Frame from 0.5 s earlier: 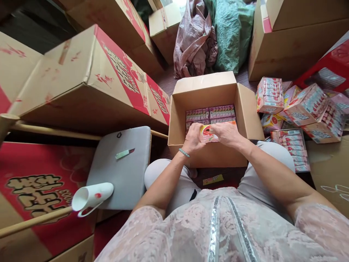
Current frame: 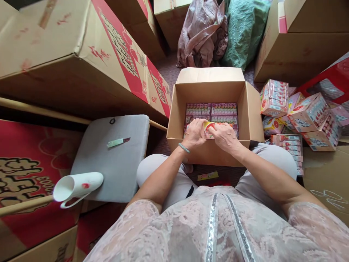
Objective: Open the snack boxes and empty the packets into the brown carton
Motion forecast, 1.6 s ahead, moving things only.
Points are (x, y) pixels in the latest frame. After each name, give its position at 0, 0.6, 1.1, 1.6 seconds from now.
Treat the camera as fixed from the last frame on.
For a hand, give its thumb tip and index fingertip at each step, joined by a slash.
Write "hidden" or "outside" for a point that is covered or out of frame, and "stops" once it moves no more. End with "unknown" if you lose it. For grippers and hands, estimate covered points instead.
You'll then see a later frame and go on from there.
pink grapefruit snack box: (212, 130) (211, 130) (200, 124) (207, 127)
left hand: (207, 134)/(207, 123) (200, 135)/(200, 121) (185, 133)/(183, 116) (195, 135)/(194, 118)
right hand: (214, 132)/(211, 133) (221, 129)/(221, 131) (240, 123)/(236, 125) (217, 127)/(216, 130)

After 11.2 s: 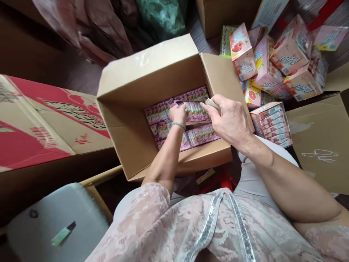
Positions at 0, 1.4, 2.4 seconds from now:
purple passion fruit snack box: (191, 112) (163, 174) (169, 180)
left hand: (183, 101)/(177, 109) (173, 195)/(133, 199) (170, 183)/(152, 174)
right hand: (201, 101)/(206, 110) (165, 176)/(173, 168) (149, 201)/(156, 188)

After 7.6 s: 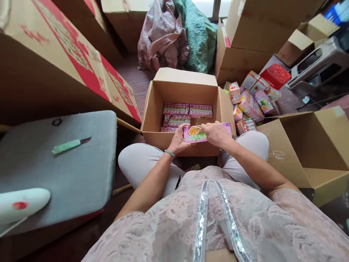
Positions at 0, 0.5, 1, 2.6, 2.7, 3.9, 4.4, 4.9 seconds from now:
purple passion fruit snack box: (206, 132) (216, 132) (213, 131) (256, 100) (255, 104) (266, 103) stops
purple passion fruit snack box: (178, 120) (178, 120) (178, 120) (178, 120) (178, 120) (185, 119) (188, 116) (202, 128)
small knife: hidden hidden hidden hidden (268, 96) (219, 109) (218, 101) hidden
right hand: (206, 129)/(204, 130) (196, 134)/(196, 135) (225, 126)/(225, 128) (257, 100)/(265, 104) (258, 99)/(265, 103) (216, 109)/(217, 110) (217, 102)/(217, 100) (208, 123)/(207, 126)

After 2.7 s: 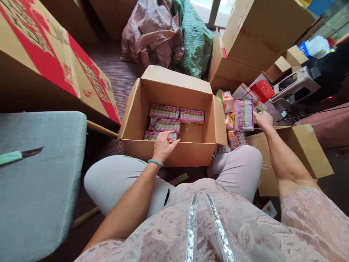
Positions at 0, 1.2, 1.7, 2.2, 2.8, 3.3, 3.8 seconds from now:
purple passion fruit snack box: (244, 115) (253, 115) stops
purple passion fruit snack box: (165, 125) (174, 124) (178, 122) (196, 139) (199, 142) (193, 141) (198, 140)
small knife: (258, 111) (212, 119) (212, 111) hidden hidden hidden hidden
left hand: (177, 139)/(173, 132) (171, 116)/(163, 119) (180, 116)/(169, 113) (186, 155)/(174, 138) (187, 154)/(178, 140) (183, 153)/(176, 137) (182, 153)/(175, 137)
right hand: (250, 113)/(255, 117) (209, 119)/(211, 119) (211, 112)/(211, 110) (203, 136)/(201, 137) (187, 148)/(186, 148) (202, 140)/(201, 140) (229, 133)/(227, 134)

